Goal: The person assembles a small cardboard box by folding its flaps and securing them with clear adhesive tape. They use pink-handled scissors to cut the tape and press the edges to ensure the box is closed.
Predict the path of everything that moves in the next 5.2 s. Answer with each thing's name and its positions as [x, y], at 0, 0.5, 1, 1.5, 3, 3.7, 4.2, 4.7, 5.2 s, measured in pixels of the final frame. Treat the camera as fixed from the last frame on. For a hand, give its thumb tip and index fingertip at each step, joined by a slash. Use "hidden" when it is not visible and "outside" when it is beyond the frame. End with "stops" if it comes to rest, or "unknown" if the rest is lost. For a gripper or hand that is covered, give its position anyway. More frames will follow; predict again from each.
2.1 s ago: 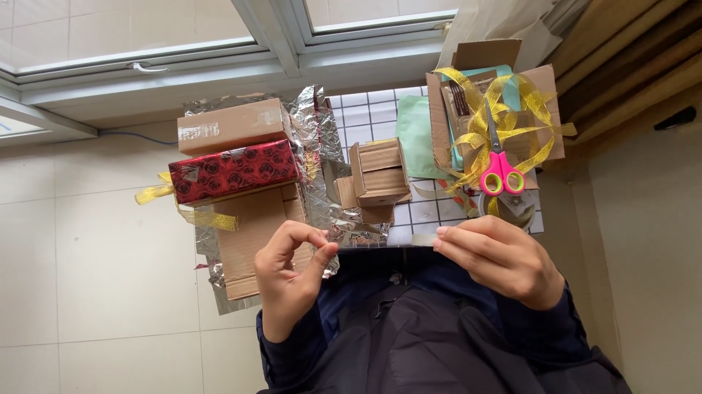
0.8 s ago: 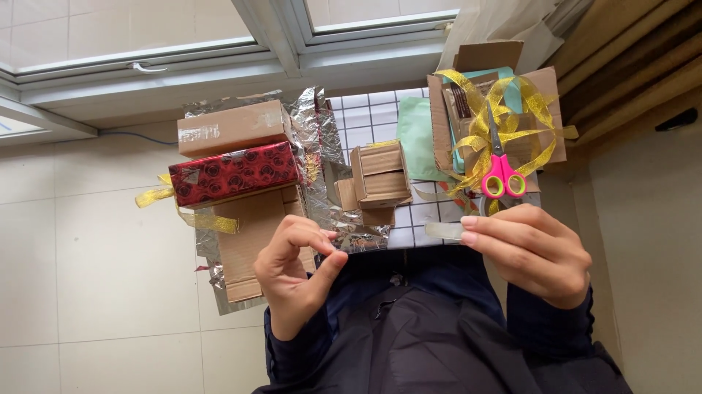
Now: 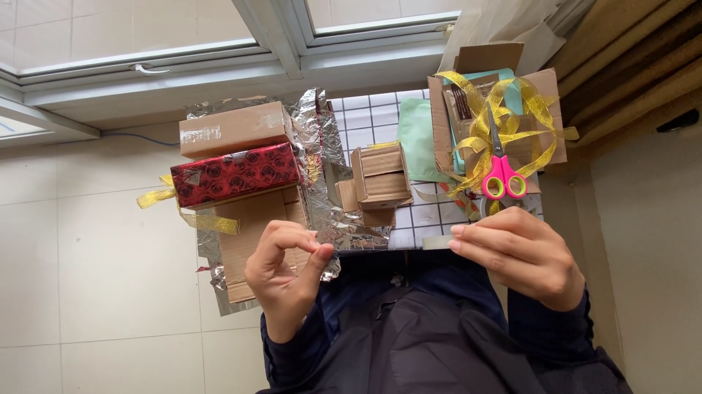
roll of clear tape: [453, 242] [457, 233] [456, 234] [475, 173] [442, 156] [437, 153] [439, 151] [444, 158] [441, 157]
left hand: [330, 242]/[316, 251] [334, 244]/[319, 251] [327, 245]/[314, 255] [346, 197]/[331, 202] [375, 183]/[326, 177] [383, 186]/[325, 179] stops
right hand: [467, 247]/[452, 243] [467, 245]/[460, 248] [471, 244]/[456, 239] [479, 175]/[473, 175] [416, 160]/[432, 159] [408, 164]/[422, 159] [398, 176]/[431, 158] [423, 160]/[436, 160] [420, 158]/[420, 160]

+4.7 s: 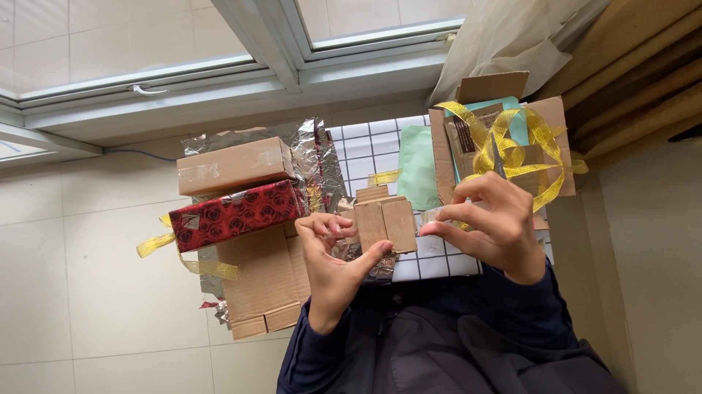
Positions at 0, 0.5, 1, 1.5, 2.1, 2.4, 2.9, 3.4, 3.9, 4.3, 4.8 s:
roll of clear tape: [448, 216] [445, 216] [443, 213] [443, 214] [435, 216] [435, 216] [435, 214] [435, 214] [437, 214] [438, 215] [452, 236]
left hand: [394, 241]/[329, 235] [390, 241]/[329, 231] [388, 238]/[328, 235] [388, 239]/[330, 231] [389, 241]/[330, 231] [389, 239]/[330, 233] [383, 237]/[330, 233] [386, 239]/[329, 232] [367, 241]/[331, 237] [389, 238]/[336, 233] [379, 244]/[338, 244]
right hand: [426, 218]/[439, 217] [423, 216]/[423, 218] [426, 210]/[423, 214] [425, 211]/[423, 215] [412, 236]/[404, 237] [402, 243]/[396, 238] [401, 237]/[398, 233] [404, 236]/[398, 232] [406, 236]/[400, 232] [404, 237]/[400, 233] [435, 250]/[436, 230]

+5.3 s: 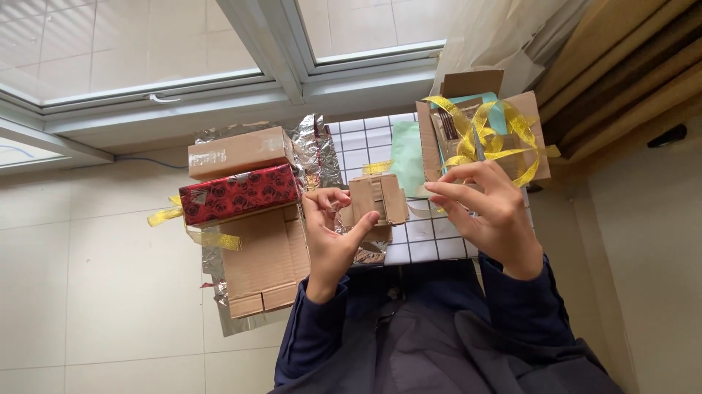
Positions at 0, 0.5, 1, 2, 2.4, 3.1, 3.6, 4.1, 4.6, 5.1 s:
roll of clear tape: [441, 189] [437, 189] [433, 187] [433, 184] [423, 178] [425, 169] [422, 182] [422, 185] [423, 184] [422, 179]
left hand: [376, 212]/[330, 209] [374, 203]/[341, 184] [342, 198]/[329, 196] [330, 198]/[319, 184] [325, 190]/[317, 177] [368, 198]/[310, 173] [372, 201]/[317, 171] [378, 204]/[321, 171] [379, 206]/[326, 173] [378, 207]/[328, 178]
right hand: [434, 194]/[428, 188] [438, 190]/[427, 187] [433, 189]/[421, 183] [430, 182]/[422, 182] [421, 175]/[411, 179] [434, 171]/[402, 189] [433, 183]/[388, 188] [431, 188]/[382, 194] [433, 187]/[384, 193] [426, 190]/[402, 170]

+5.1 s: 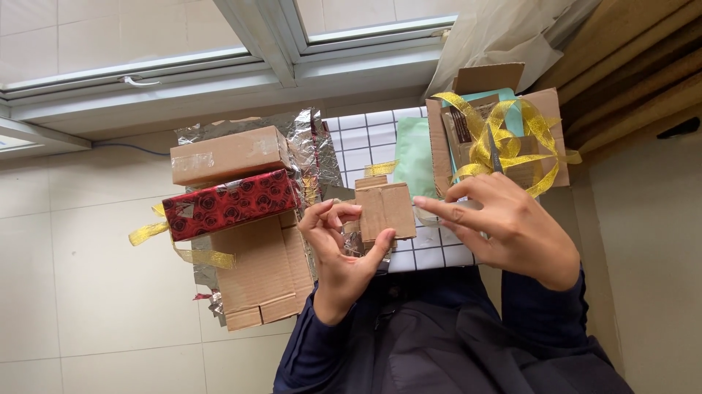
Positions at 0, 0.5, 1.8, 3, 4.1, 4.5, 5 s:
roll of clear tape: [442, 208] [444, 203] [448, 204] [451, 195] [442, 191] stops
left hand: [390, 233]/[334, 205] [391, 235]/[322, 197] [392, 237]/[316, 187] [392, 237]/[304, 187] [391, 231]/[315, 185] stops
right hand: [445, 218]/[420, 199] [434, 206]/[433, 194] [444, 208]/[442, 203] [445, 204]/[444, 202] [443, 208]/[402, 210] [446, 203]/[412, 205] [434, 211]/[410, 196]

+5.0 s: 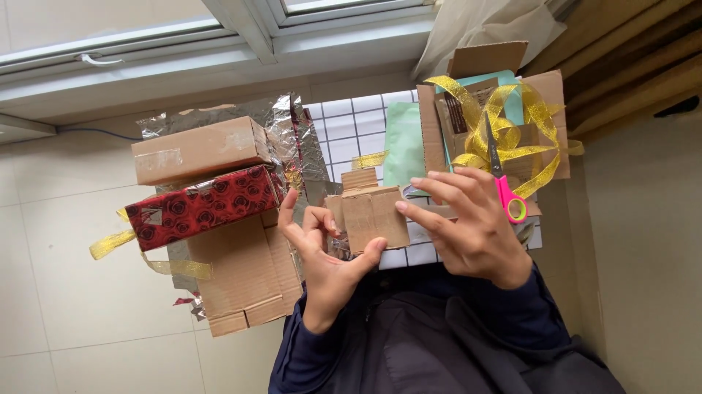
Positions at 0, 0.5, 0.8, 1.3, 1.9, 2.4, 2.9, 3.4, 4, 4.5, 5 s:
roll of clear tape: [432, 196] [434, 200] [438, 202] [423, 202] [421, 202] [421, 199] [420, 200] [404, 189] stops
left hand: [380, 238]/[297, 190] [381, 237]/[298, 192] [386, 239]/[297, 193] [386, 240]/[303, 193] [380, 240]/[304, 191] [378, 238]/[310, 191] [332, 227]/[314, 187] [332, 224]/[318, 190] [327, 225]/[323, 192] [333, 224]/[306, 185] [341, 224]/[311, 183]
right hand: [427, 221]/[400, 205] [411, 256]/[393, 213] [394, 267]/[373, 215] [393, 263]/[368, 216] [397, 260]/[367, 219] [392, 259]/[361, 221] [381, 263]/[350, 224] [369, 267]/[347, 228] [359, 260]/[342, 225] [350, 254]/[344, 226] [349, 253]/[341, 225]

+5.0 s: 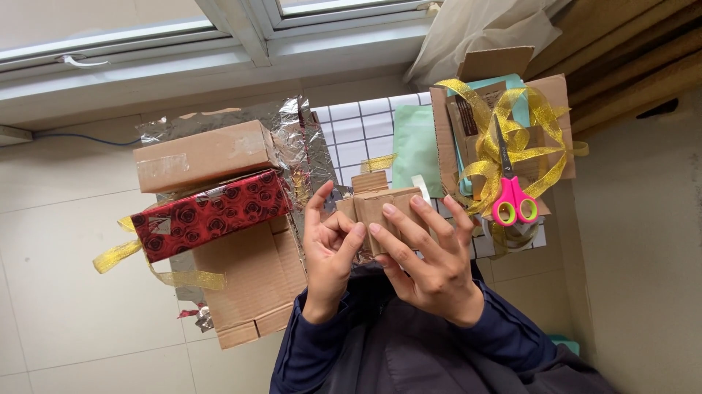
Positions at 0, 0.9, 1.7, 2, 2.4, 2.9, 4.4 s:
small cardboard box: [389, 221] [378, 223] [380, 225] [375, 223] [384, 222] [394, 224] [395, 245]
left hand: [362, 227]/[328, 186] [361, 271]/[355, 217] [373, 279]/[362, 224] [369, 275]/[358, 220] [380, 281]/[366, 223] [394, 274]/[372, 229] [409, 266]/[366, 224]
right hand: [378, 256]/[369, 228] [372, 254]/[367, 226] [375, 256]/[370, 229] [372, 257]/[368, 227] [376, 257]/[374, 227] [384, 259]/[390, 221] [418, 258]/[417, 241]

